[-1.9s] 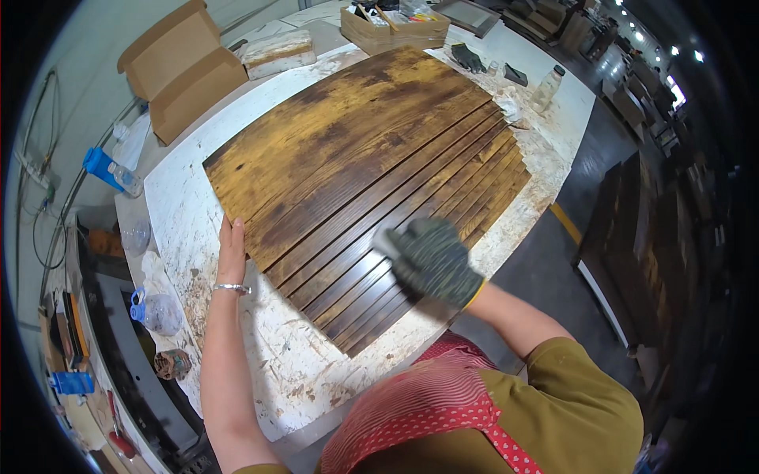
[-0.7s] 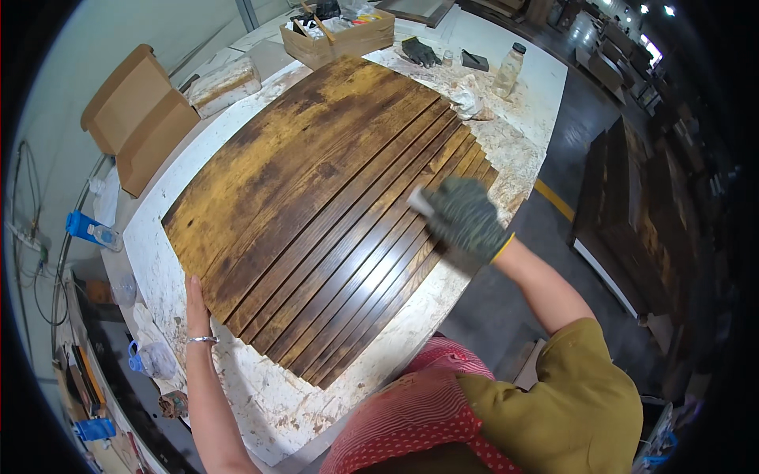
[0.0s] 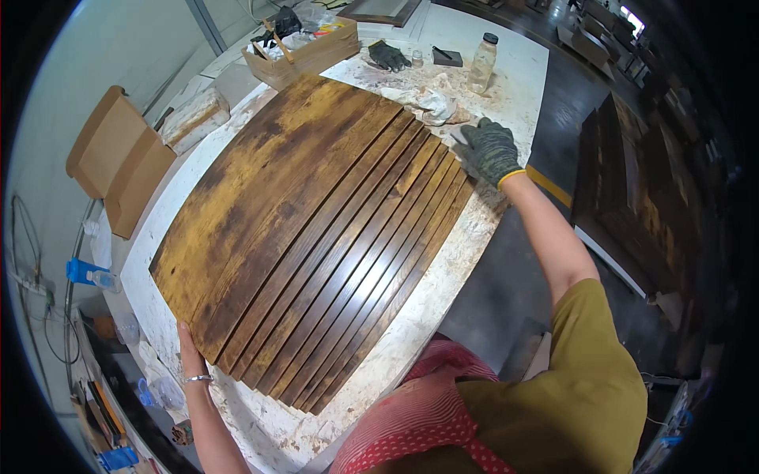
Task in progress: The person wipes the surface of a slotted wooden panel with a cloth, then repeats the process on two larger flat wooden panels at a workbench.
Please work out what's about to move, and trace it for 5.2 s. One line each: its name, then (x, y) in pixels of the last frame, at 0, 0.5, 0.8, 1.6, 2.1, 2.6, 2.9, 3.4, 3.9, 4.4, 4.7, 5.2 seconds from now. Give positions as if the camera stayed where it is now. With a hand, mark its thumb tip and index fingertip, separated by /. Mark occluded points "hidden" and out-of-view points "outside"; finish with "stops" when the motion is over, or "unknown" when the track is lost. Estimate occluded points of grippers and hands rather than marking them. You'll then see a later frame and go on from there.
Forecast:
small gray sanding block: (460, 136) (450, 168) (338, 344) (234, 425) (237, 434) stops
stained white cloth: (435, 108) (435, 108) (435, 108) (435, 108) (435, 108) (436, 99) (363, 128) (222, 298) (237, 377) (249, 425) (234, 359) (368, 177)
left hand: (177, 322)/(187, 314) (178, 321)/(186, 313) (192, 312)/(186, 307) (193, 307)/(189, 297) (187, 320)/(188, 316) (187, 317)/(174, 321) (182, 285)/(166, 291) (187, 279)/(173, 283) (185, 283)/(172, 278) (185, 283)/(171, 277) (188, 283)/(175, 277) (185, 294)/(165, 283)
right hand: (453, 146)/(460, 136) (454, 180)/(456, 160) (367, 345)/(347, 327) (250, 434)/(242, 430) (443, 137)/(443, 112) (441, 104)/(445, 93) (402, 141)/(387, 117) (252, 336)/(238, 326) (264, 343)/(230, 330) (264, 396)/(248, 392) (240, 344)/(224, 319) (386, 156)/(383, 139)

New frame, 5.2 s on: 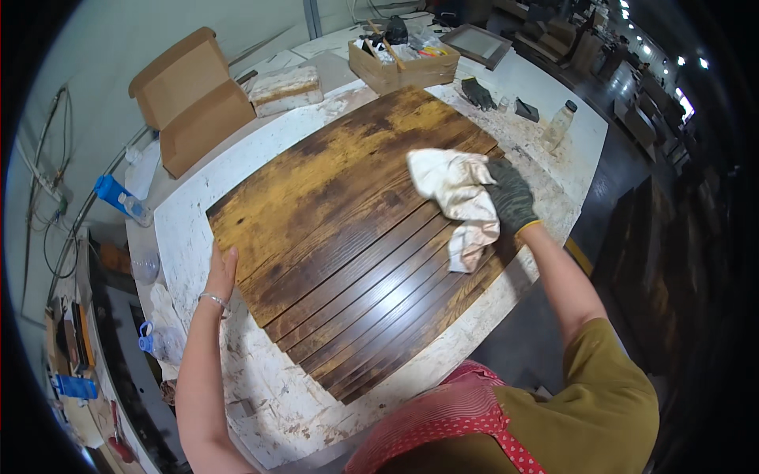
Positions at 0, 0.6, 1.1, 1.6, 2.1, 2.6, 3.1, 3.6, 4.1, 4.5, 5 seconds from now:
stained white cloth: (457, 196) (491, 156) (518, 155) (528, 159) (525, 171) (477, 179) (420, 223) (298, 354) (405, 243) (517, 169) (534, 196)
left hand: (234, 250)/(211, 234) (275, 249)/(266, 224) (274, 250)/(266, 225) (272, 252)/(264, 226) (273, 250)/(264, 223) (283, 244)/(274, 219) (273, 256)/(265, 230) (274, 253)/(267, 229) (261, 258)/(256, 234) (249, 265)/(244, 239) (246, 264)/(240, 240)
right hand: (479, 182)/(478, 167) (502, 139)/(507, 138) (503, 139)/(497, 145) (518, 151)/(524, 143) (525, 173)/(528, 165) (468, 203)/(465, 191) (435, 230)/(434, 220) (334, 367)/(308, 347) (413, 278)/(404, 260) (511, 181)/(506, 179) (535, 184)/(533, 175)

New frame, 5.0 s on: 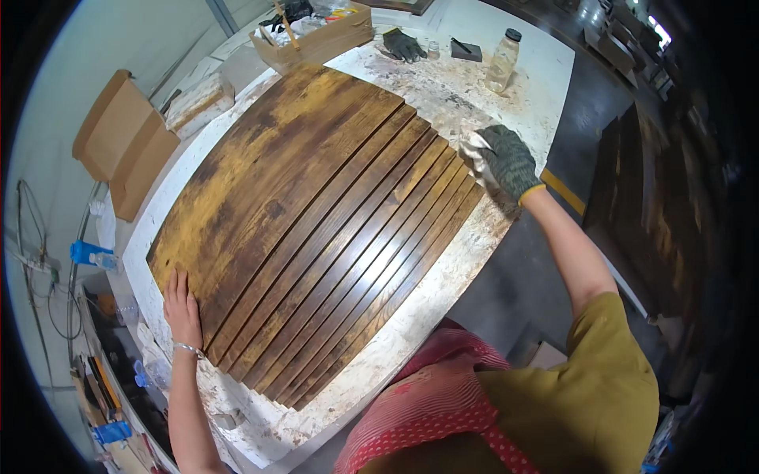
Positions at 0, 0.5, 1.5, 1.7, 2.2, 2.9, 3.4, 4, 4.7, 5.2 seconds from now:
stained white cloth: (477, 154) (373, 235) (251, 418) (303, 331) (330, 335) (286, 374) (285, 361) (428, 181) (406, 221) (436, 194)
left hand: (189, 295)/(181, 274) (194, 288)/(186, 265) (204, 277)/(193, 257) (205, 276)/(195, 255) (204, 275)/(193, 254) (203, 274)/(193, 254) (200, 279)/(190, 259) (191, 289)/(183, 268) (186, 296)/(176, 274) (184, 297)/(176, 276)
right hand: (474, 140)/(472, 129) (381, 271)/(355, 258) (266, 419)/(250, 409) (319, 334)/(299, 309) (349, 338)/(331, 312) (310, 375)/(293, 360) (317, 368)/(295, 349) (438, 206)/(430, 193) (443, 229)/(434, 209) (456, 220)/(439, 200)

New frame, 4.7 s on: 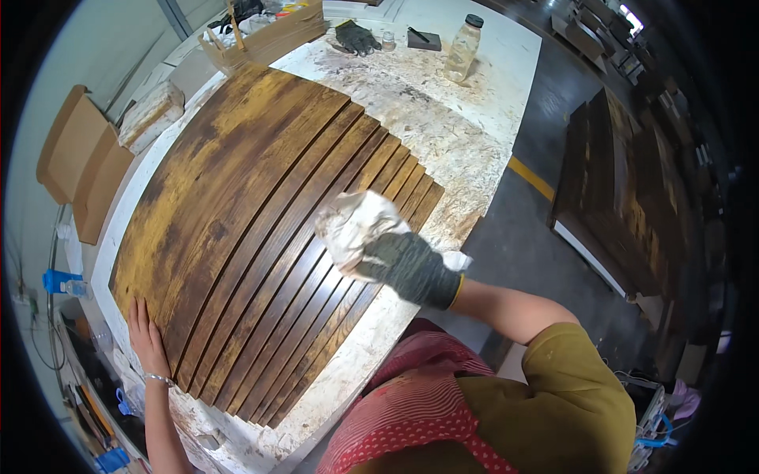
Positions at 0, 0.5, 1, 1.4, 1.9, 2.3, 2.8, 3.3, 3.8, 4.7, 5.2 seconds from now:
stained white cloth: (361, 228) (390, 197) (463, 153) (366, 251) (339, 299) (327, 322) (279, 410) (333, 365) (303, 435) (380, 289) (365, 280)
left hand: (150, 321)/(139, 299) (149, 323)/(138, 301) (148, 321)/(139, 299) (148, 317)/(139, 294) (153, 308)/(143, 286) (159, 297)/(148, 276) (161, 295)/(150, 273) (161, 296)/(149, 275) (159, 296)/(148, 275) (158, 299)/(147, 278) (152, 311)/(142, 289)
right hand: (401, 233)/(390, 213) (414, 224)/(394, 204) (461, 165)/(449, 149) (371, 293)/(356, 271) (340, 344)/(316, 334) (320, 377)/(300, 363) (289, 426)/(266, 400) (342, 362)/(327, 338) (315, 418)/(305, 413) (395, 282)/(388, 263) (378, 296)/(365, 279)

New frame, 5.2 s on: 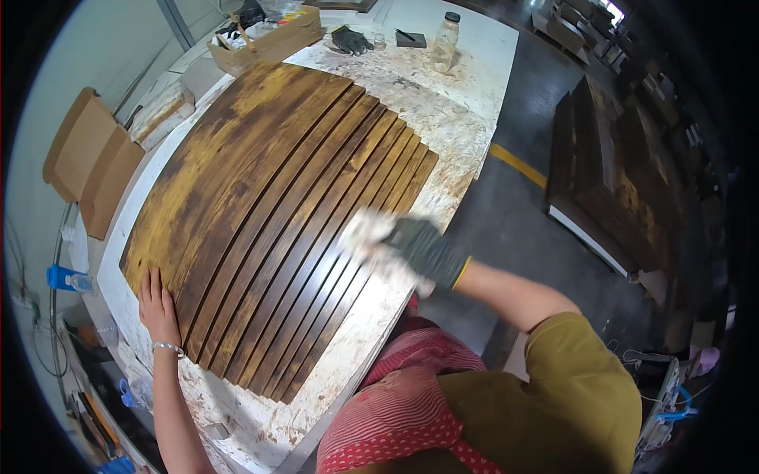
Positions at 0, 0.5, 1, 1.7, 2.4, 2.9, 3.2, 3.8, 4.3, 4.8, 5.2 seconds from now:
stained white cloth: (374, 241) (399, 172) (431, 141) (430, 93) (431, 94) (431, 94) (431, 94) (431, 94) (431, 94) (424, 98) (299, 162)
stack of brown wooden panels: (302, 243) (302, 243) (302, 243) (302, 243) (353, 278) (367, 274) (334, 294) (375, 233) (399, 262) (329, 296) (329, 296)
flat brown wooden panel: (219, 172) (219, 172) (219, 172) (219, 172) (267, 190) (283, 206) (302, 224) (307, 205) (318, 245) (305, 283) (305, 283)
left hand: (162, 290)/(154, 269) (157, 306)/(150, 282) (158, 312)/(148, 294) (165, 291)/(155, 279) (163, 179)/(163, 216) (180, 206)/(173, 245) (203, 230)/(198, 254) (210, 221)/(205, 244) (214, 268)/(213, 289) (197, 286)/(206, 313) (184, 337)/(194, 346)
right hand: (387, 255)/(374, 239) (423, 208)/(403, 192) (448, 171)/(431, 158) (441, 112)/(437, 97) (299, 81)/(303, 89) (324, 93)/(321, 99) (363, 119)/(358, 116) (363, 124)/(357, 127) (381, 171)/(376, 170) (412, 115)/(417, 89) (323, 193)/(304, 170)

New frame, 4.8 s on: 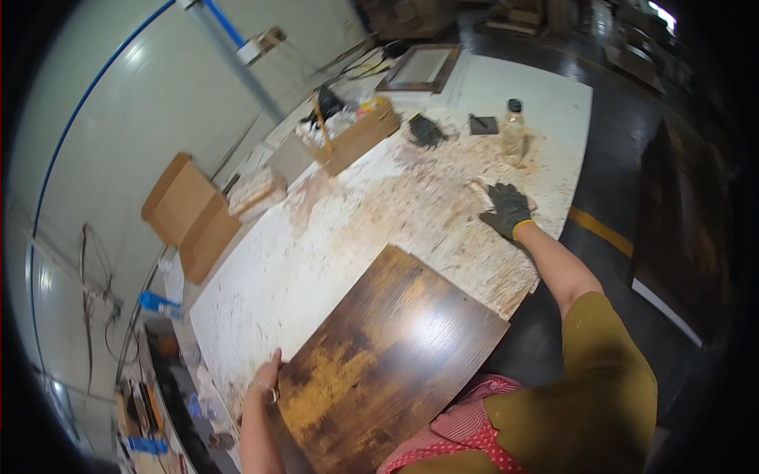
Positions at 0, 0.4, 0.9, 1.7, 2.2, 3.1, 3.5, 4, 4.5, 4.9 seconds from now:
stained white cloth: (495, 197) (359, 291) (378, 236) (506, 336) (375, 377) (263, 453) (267, 450) (207, 438) outside outside
flat brown wooden panel: (379, 355) (379, 355) (379, 355) (379, 355) (379, 355) (374, 365) (373, 353) (347, 343) (356, 360) (404, 365)
left hand: (278, 350)/(283, 367) (259, 383)/(267, 389) (260, 375)/(269, 381) (257, 375)/(256, 367) (388, 378)/(368, 349) (238, 424)/(239, 425) (244, 411)/(239, 410) (182, 396)/(182, 391) (195, 469)/(187, 460) outside/(262, 473)
right hand: (483, 216)/(489, 187) (379, 313)/(366, 293) (394, 264)/(386, 244) (513, 307)/(510, 287) (409, 323)/(398, 303) (437, 257)/(445, 231) (421, 261)/(421, 245) (416, 221)/(410, 223) (560, 241)/(495, 233) (523, 287)/(520, 273)

